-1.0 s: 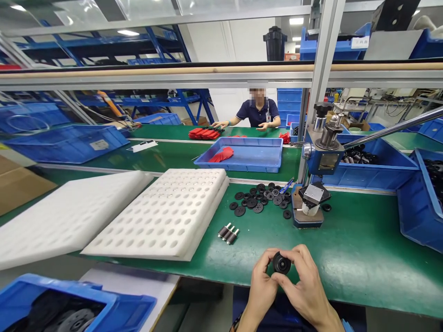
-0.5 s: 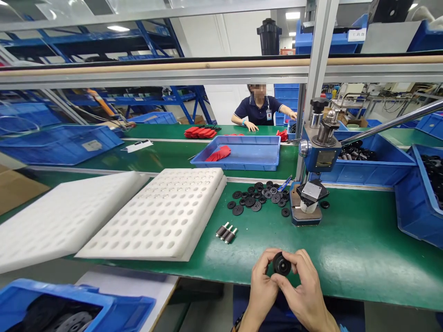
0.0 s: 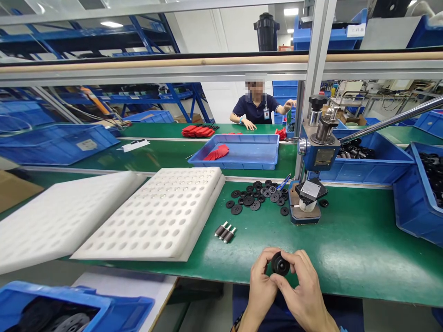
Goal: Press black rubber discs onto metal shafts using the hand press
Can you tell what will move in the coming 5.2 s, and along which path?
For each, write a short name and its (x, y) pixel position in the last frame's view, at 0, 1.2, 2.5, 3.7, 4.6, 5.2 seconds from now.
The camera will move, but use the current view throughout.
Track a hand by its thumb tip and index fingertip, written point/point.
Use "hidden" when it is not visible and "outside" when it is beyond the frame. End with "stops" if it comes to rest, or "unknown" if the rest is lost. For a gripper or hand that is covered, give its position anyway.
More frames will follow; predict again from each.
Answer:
metal shaft with black discs fitted: (280, 264) (282, 264) (295, 273) (288, 275) (292, 275) (291, 272)
left hand: (280, 265)/(281, 264) (282, 267)/(282, 266) (286, 276)/(295, 269) (296, 277)/(295, 263) (286, 276)/(295, 267) (286, 275)/(293, 267)
right hand: (279, 271)/(280, 258) (282, 272)/(282, 260) (291, 285)/(301, 278) (289, 286)/(289, 272) (296, 283)/(293, 273) (293, 282)/(291, 268)

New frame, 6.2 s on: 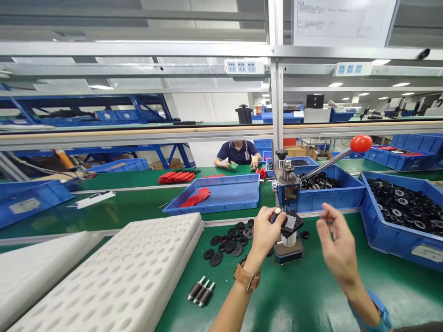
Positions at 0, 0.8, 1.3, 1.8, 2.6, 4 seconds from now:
metal shaft with black discs fitted: (278, 217) (287, 214) (288, 211) (287, 212) stops
press lever with red knob: (332, 161) (340, 178) (341, 193) (341, 206) (335, 209) (326, 214)
left hand: (283, 214)/(283, 216) (294, 210)/(295, 215) (294, 210)/(295, 216) (294, 211)/(295, 215) stops
right hand: (320, 221)/(322, 206) (367, 159)/(359, 167) unknown

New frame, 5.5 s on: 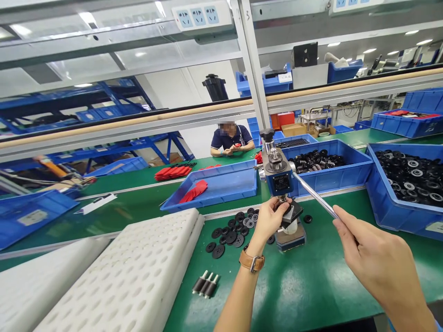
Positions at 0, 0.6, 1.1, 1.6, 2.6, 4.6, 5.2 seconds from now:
metal shaft with black discs fitted: (282, 203) (282, 203) (282, 204) (282, 204) (273, 281) (291, 292) (290, 293)
press lever with red knob: (323, 205) (321, 202) (318, 205) (316, 204) (336, 130) stops
right hand: (341, 222)/(334, 207) (338, 223)/(332, 209) (335, 226)/(332, 215) (331, 224)/(339, 242) (290, 303)/(282, 270) (301, 307)/(297, 298) (302, 313)/(293, 302)

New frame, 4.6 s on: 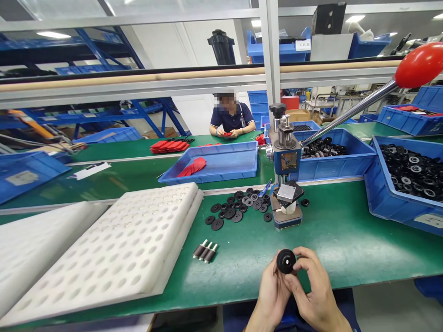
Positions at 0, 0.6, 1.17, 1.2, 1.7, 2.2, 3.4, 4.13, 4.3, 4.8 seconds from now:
metal shaft with black discs fitted: (286, 262) (285, 262) (285, 263) (285, 263) (295, 267) (301, 258) hidden hidden hidden hidden
metal shaft with dark sleeve: (200, 249) (200, 249) (200, 249) (200, 249) (200, 249) (200, 249) (200, 250) (185, 259) (209, 258) (273, 261)
large black rubber disc: (237, 217) (237, 217) (237, 217) (237, 217) (237, 217) (237, 217) (237, 217) (242, 221) (249, 228) (275, 246)
left hand: (284, 253)/(284, 259) (280, 254)/(282, 254) (282, 254)/(282, 257) (282, 254)/(283, 257) (290, 263)/(293, 265) (286, 266)/(291, 262) (202, 249)/(201, 248) (194, 252)/(189, 254) (216, 251)/(215, 251) (279, 259)/(280, 259)
right hand: (295, 274)/(292, 266) (295, 278)/(288, 269) (297, 273)/(288, 269) (297, 273)/(288, 271) (298, 276)/(298, 252) (306, 254)/(303, 250) (246, 256)/(239, 252) (239, 219)/(242, 220) (252, 221)/(250, 225) (282, 251)/(275, 246)

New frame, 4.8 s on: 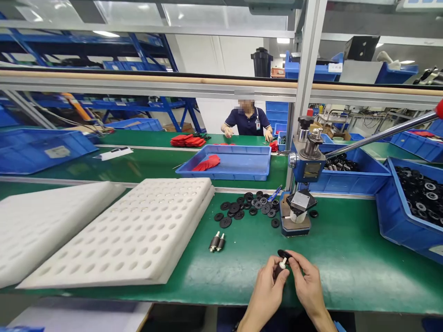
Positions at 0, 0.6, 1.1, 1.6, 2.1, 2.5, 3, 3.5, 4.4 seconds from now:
metal shaft with dark sleeve: (280, 268) (284, 270) (288, 248) (299, 241) (297, 254) (281, 262) (285, 270) (285, 273) (285, 275)
large black rubber disc: (284, 254) (290, 261) (294, 244) (303, 236) (301, 250) (284, 257) (289, 265) (288, 271) (288, 273)
small black rubber disc: (314, 214) (314, 214) (314, 214) (314, 214) (314, 214) (314, 214) (321, 236) (291, 271) (292, 272)
left hand: (286, 268)/(286, 268) (293, 271)/(286, 249) (297, 250)/(289, 228) (309, 241)/(302, 227) (304, 254)/(297, 240) (289, 261)/(285, 255) (294, 268)/(293, 261) (290, 277)/(290, 272) (290, 279)/(289, 274)
right hand: (290, 260)/(283, 254) (301, 269)/(291, 258) (304, 276)/(306, 250) outside/(262, 304) outside/(261, 299) (314, 215)/(315, 210) (315, 237)/(318, 224) (287, 276)/(290, 265) (290, 281)/(290, 267)

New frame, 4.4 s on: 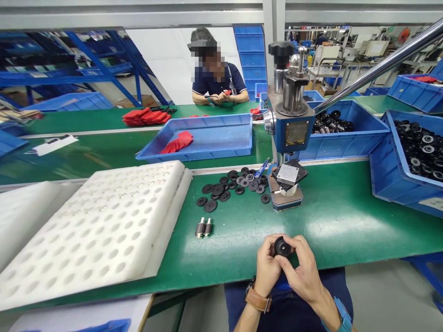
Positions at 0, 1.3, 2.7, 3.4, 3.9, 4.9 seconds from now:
metal shaft with dark sleeve: (278, 249) (280, 251) (290, 250) (285, 258) (291, 254) (285, 270)
large black rubber disc: (281, 246) (286, 247) (293, 248) (288, 256) (294, 252) (286, 268)
small black rubber disc: (284, 247) (289, 248) (297, 251) (295, 263) (302, 254) (292, 274)
left hand: (284, 250)/(283, 246) (287, 250)/(288, 244) (290, 251)/(296, 242) (297, 260)/(295, 245) (294, 260)/(296, 248) (290, 278)/(291, 256)
right hand: (283, 254)/(282, 242) (288, 256)/(286, 240) (295, 258)/(295, 250) (291, 266)/(289, 251) (299, 259)/(296, 247) (292, 282)/(282, 262)

